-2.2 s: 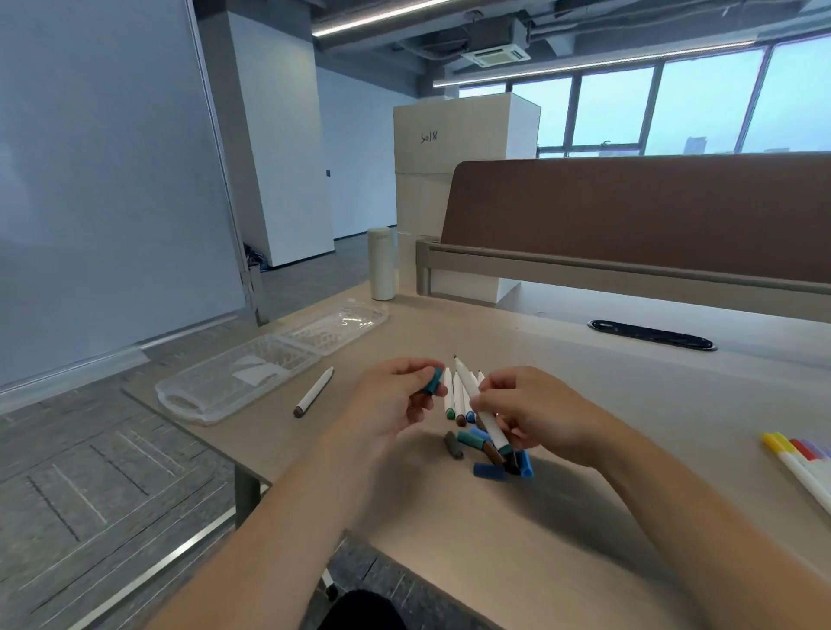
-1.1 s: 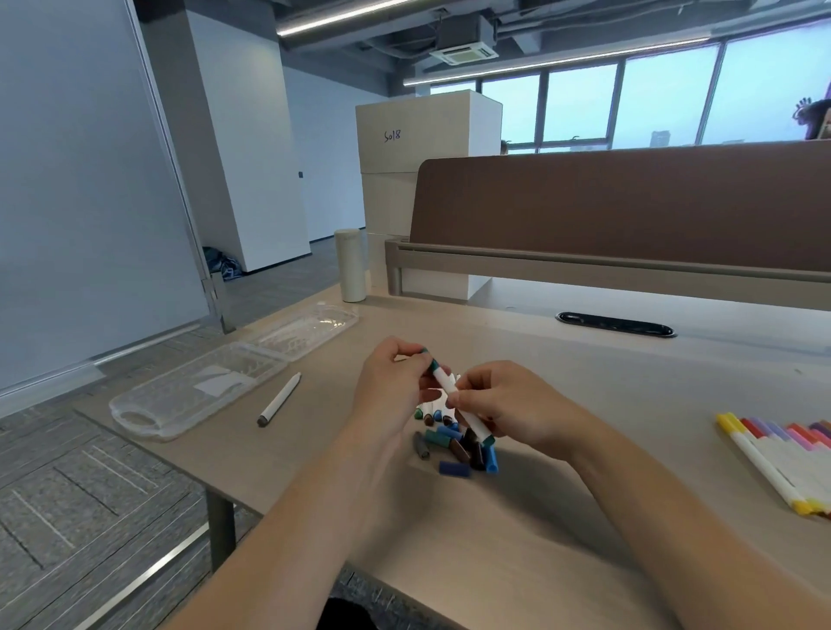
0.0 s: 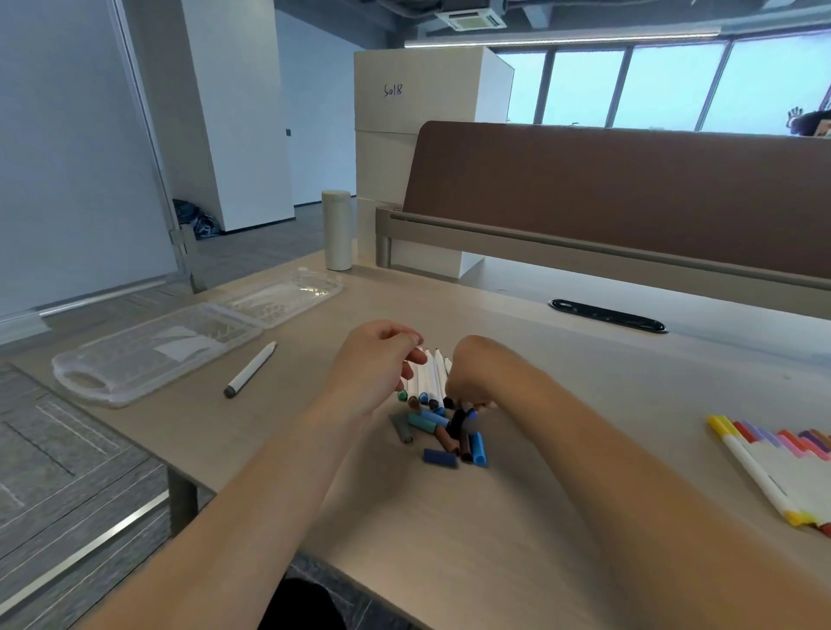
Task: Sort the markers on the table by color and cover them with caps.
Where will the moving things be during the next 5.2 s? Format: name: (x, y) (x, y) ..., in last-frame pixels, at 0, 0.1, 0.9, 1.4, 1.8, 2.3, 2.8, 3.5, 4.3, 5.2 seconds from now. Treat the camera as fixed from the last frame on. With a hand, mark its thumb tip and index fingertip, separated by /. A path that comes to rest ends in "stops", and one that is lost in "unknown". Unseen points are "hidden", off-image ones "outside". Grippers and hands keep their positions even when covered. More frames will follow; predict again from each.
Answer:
white marker with royal blue end: hidden hidden (460, 368) (459, 368) (464, 366) (469, 378) (469, 411) (507, 399) (509, 429) (509, 429)
navy marker cap: (440, 459) (440, 459) (440, 459) (440, 459) (443, 458) (433, 373) (411, 357) (472, 354) (495, 400) (506, 457)
royal blue marker cap: hidden hidden hidden hidden hidden hidden hidden hidden (516, 364) (523, 345)
left hand: (407, 336)/(423, 339) (404, 339)/(420, 342) (412, 377)/(417, 379) (416, 396)/(410, 394) (439, 451)/(431, 438) (420, 385)/(420, 379) (387, 360)/(400, 352) (450, 357)/(457, 362) (489, 396)/(479, 395) (507, 436)/(502, 436)
right hand: (462, 393)/(469, 394) (461, 394)/(469, 396) (452, 363)/(457, 385) (444, 358)/(451, 382) (450, 358)/(456, 379) (455, 375)/(458, 390) (445, 405)/(443, 417) (480, 397)/(505, 395) (542, 373)/(549, 383) (538, 385)/(547, 389)

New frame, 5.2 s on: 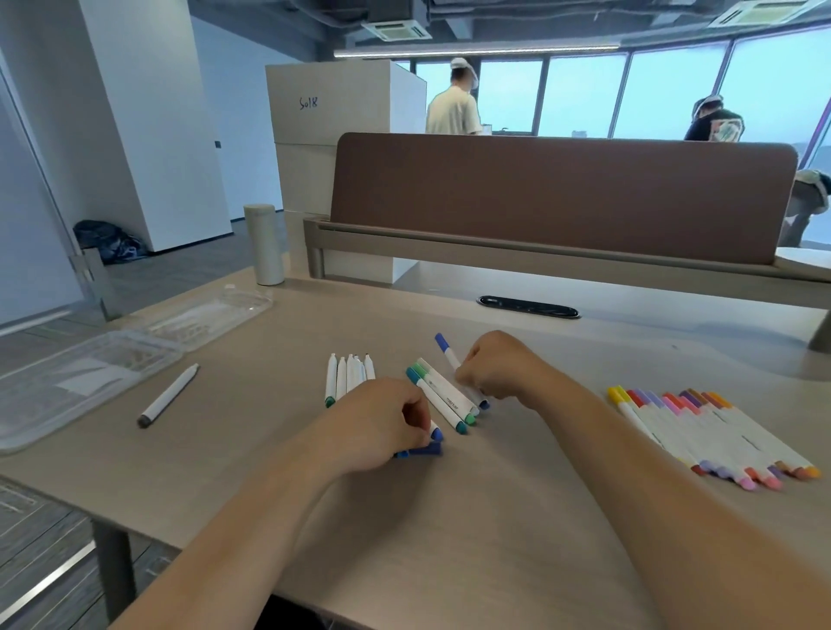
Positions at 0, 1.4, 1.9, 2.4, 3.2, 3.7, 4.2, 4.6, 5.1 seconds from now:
navy marker cap: (426, 448) (424, 448) (424, 448) (423, 448) (410, 380) (412, 388) (417, 382) (450, 357) (439, 369)
white marker with navy end: (462, 373) (478, 378) (472, 371) (468, 374) (458, 389) (452, 402) (448, 395) (469, 372) (469, 394)
royal blue marker cap: (441, 342) (411, 385) (432, 451) (424, 463) stops
left hand: (427, 428)/(423, 430) (404, 373)/(402, 375) (425, 439)/(423, 437) (413, 418)/(419, 422) (401, 381)/(402, 381) (403, 383)/(406, 381) (403, 370)/(411, 375) (400, 349)/(408, 351) (418, 401)/(413, 406)
right hand: (458, 378)/(467, 381) (456, 389)/(458, 386) (450, 365)/(449, 369) (454, 372)/(450, 383) (444, 389)/(452, 409) (435, 400)/(438, 405) (432, 389)/(441, 405) (470, 370)/(479, 383) (463, 370)/(465, 380)

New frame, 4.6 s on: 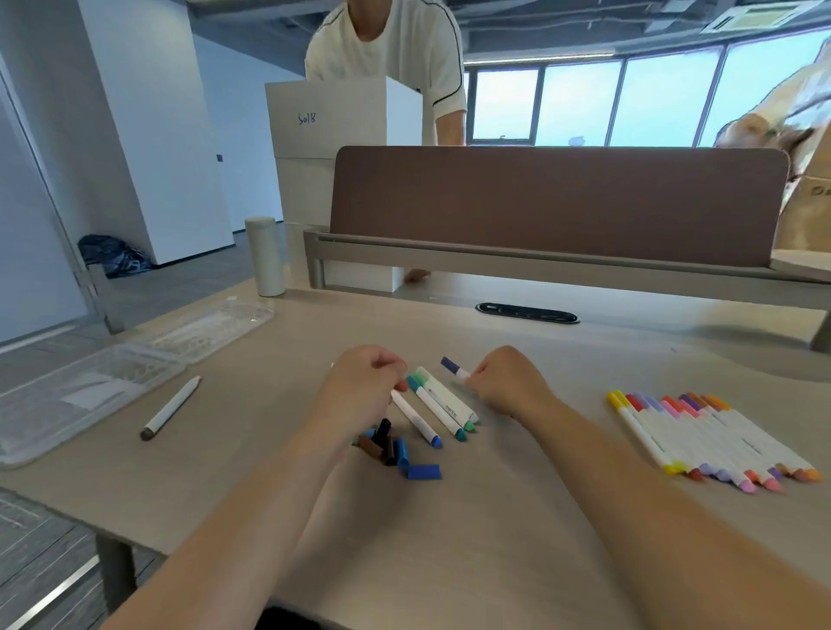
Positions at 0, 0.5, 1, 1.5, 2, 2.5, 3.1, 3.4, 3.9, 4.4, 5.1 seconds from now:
white marker with royal blue end: (414, 417) (414, 417) (414, 417) (401, 412) (412, 401) (413, 405) (412, 409) (417, 401) hidden hidden (433, 425)
white marker with navy end: (469, 379) (469, 402) hidden hidden hidden hidden hidden hidden hidden hidden hidden
royal blue marker cap: (423, 472) (423, 472) (431, 471) (391, 385) (365, 371) (362, 374) (373, 385) (397, 384) hidden hidden hidden
left hand: (399, 359)/(407, 360) (417, 410)/(413, 415) (430, 470)/(423, 460) (388, 387)/(389, 390) (352, 370)/(362, 365) (350, 372)/(362, 365) (362, 375)/(378, 380) (327, 357)/(339, 357) (327, 360)/(337, 371) (307, 367)/(317, 380) (336, 401)/(344, 400)
right hand: (469, 378)/(479, 390) (462, 378)/(465, 388) (429, 388)/(432, 394) (417, 413)/(429, 408) (416, 401)/(417, 403) (411, 410)/(410, 409) (397, 401)/(404, 407) (421, 403)/(433, 404) (404, 388)/(405, 398) (352, 395)/(362, 394) (358, 384)/(375, 399)

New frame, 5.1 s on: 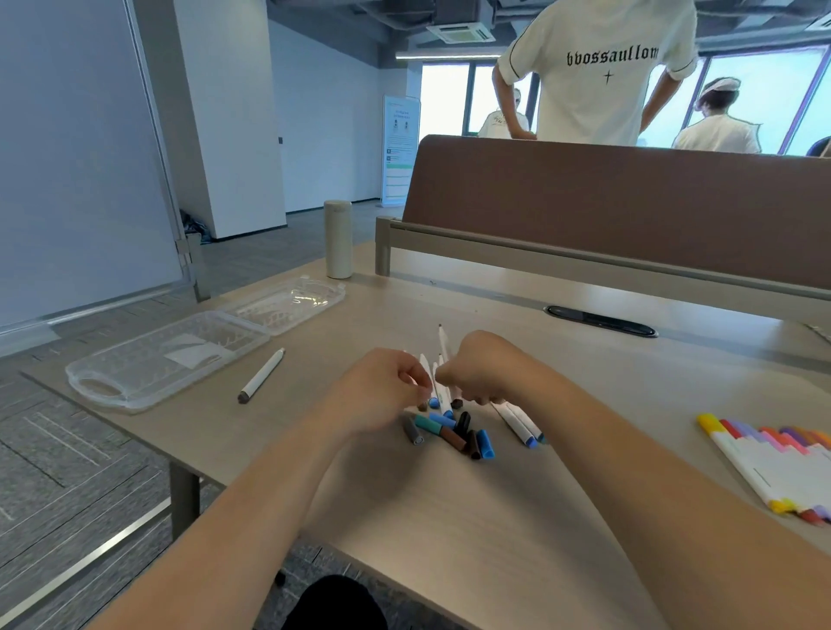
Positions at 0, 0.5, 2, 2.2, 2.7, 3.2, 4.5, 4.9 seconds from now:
white marker with dark brown end: (447, 361) (480, 371) (468, 401) (461, 409) (458, 413) (464, 384) hidden (509, 429)
dark brown marker cap: (474, 444) (474, 444) (426, 367) (423, 362) (426, 364) (436, 344) hidden hidden
white marker with black end: (452, 385) (452, 385) (452, 385) (452, 385) (452, 385) (452, 385) hidden (482, 368)
left hand: (425, 388)/(431, 388) (449, 427)/(459, 423) (425, 360)/(422, 355) (420, 352)/(420, 345) (424, 353)/(426, 349) (423, 347)/(429, 326) (420, 354)/(427, 362) (471, 406)/(459, 405)
right hand: (444, 374)/(462, 391) (484, 390)/(487, 404) (473, 419)/(469, 426) (472, 426)/(469, 431) (469, 426)/(471, 436) (458, 384)/(466, 401) (457, 377)/(456, 375) (481, 382)/(491, 391)

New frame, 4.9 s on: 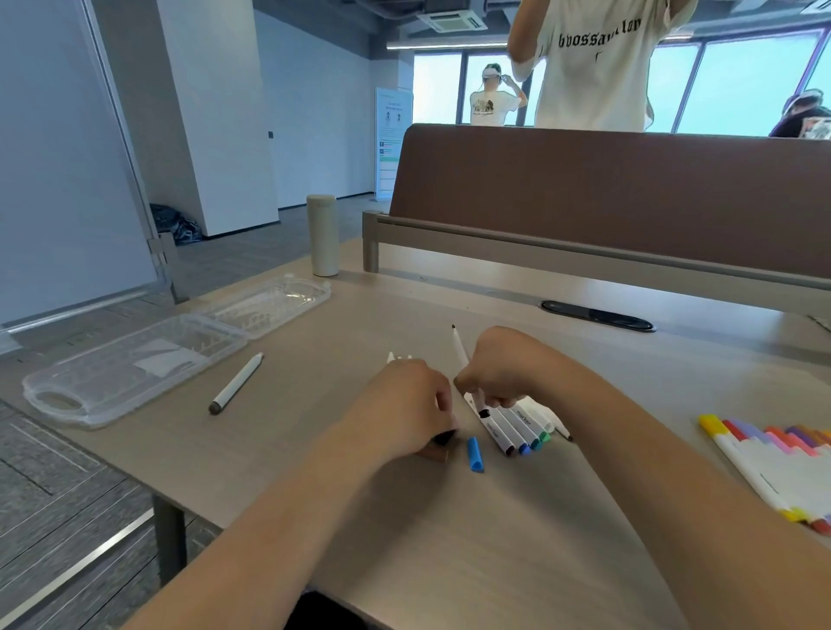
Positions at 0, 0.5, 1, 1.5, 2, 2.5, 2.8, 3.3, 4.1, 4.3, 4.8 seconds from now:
white marker with black end: (469, 372) (481, 373) (467, 392) (471, 389) (485, 393) (486, 417) stops
black marker cap: (443, 436) (442, 369) (417, 346) (423, 361) (448, 358) (453, 383) stops
white marker with bright blue end: (429, 398) (429, 398) (429, 398) (429, 398) (429, 398) (429, 398) (431, 385) (435, 362) (442, 382) (447, 387) (448, 389)
bright blue marker cap: (475, 455) (475, 455) (475, 455) (475, 455) (475, 455) (475, 455) (475, 455) (473, 453) (477, 331) (478, 329) (465, 347)
left hand: (458, 413)/(445, 412) (440, 363)/(441, 370) (403, 351)/(417, 345) (414, 358)/(427, 360) (415, 352)/(421, 355) (433, 387)/(418, 397) (436, 394)/(425, 399) (427, 366)/(417, 389) (440, 388)/(443, 384) (446, 390)/(448, 388) (446, 382)/(449, 393)
right hand: (469, 386)/(479, 396) (468, 379)/(481, 393) (455, 397)/(454, 394) (443, 380)/(452, 398) (457, 383)/(481, 390) (471, 402)/(475, 399) (467, 397)/(480, 401) (458, 431)/(489, 434) (488, 317)/(478, 336) (490, 318)/(478, 335) (473, 335)/(463, 353)

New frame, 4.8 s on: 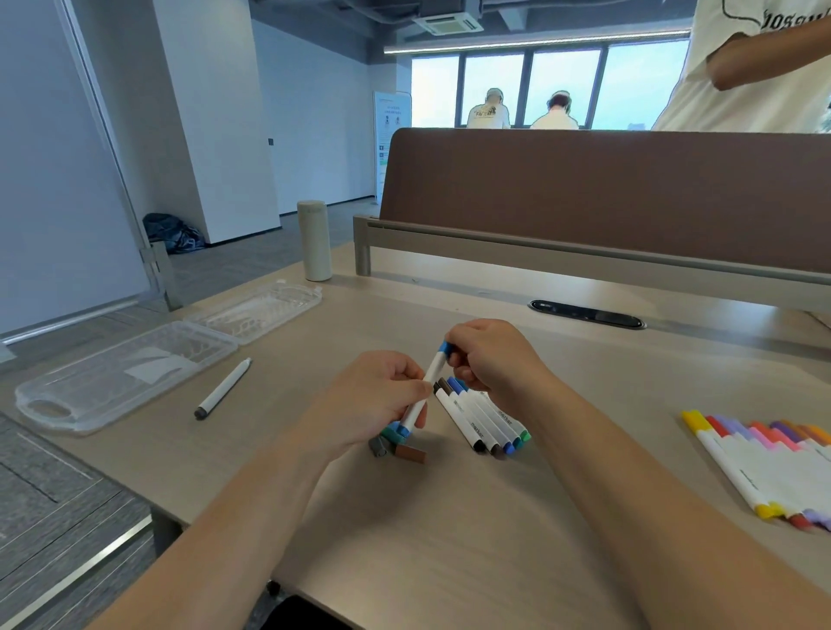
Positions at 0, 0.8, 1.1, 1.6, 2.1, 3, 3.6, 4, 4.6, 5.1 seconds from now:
white marker with bright blue end: (425, 390) (438, 413) stops
bright blue marker cap: (445, 348) (417, 374) stops
white marker with light blue end: (398, 391) (398, 391) (398, 391) (396, 389) (412, 367) (422, 370) (413, 394) (411, 387) (428, 407) (428, 407)
light blue marker cap: (398, 426) (398, 426) (398, 426) (398, 426) (398, 426) (379, 348) (383, 355) (380, 354) (409, 376) (409, 375)
left hand: (425, 383)/(428, 394) (403, 370)/(410, 375) (387, 366)/(383, 371) (370, 363)/(370, 373) (386, 399)/(395, 401) (377, 341)/(379, 334) (377, 343)/(378, 340) (375, 343)/(378, 338) (396, 385)/(371, 380) (388, 388)/(379, 387)
right hand: (453, 336)/(443, 354) (445, 363)/(455, 375) (417, 376)/(432, 387) (400, 395)/(407, 390) (413, 380)/(430, 387) (418, 387)/(422, 384) (401, 395)/(407, 406) (394, 380)/(403, 388) (432, 408)/(436, 399) (427, 410)/(434, 401)

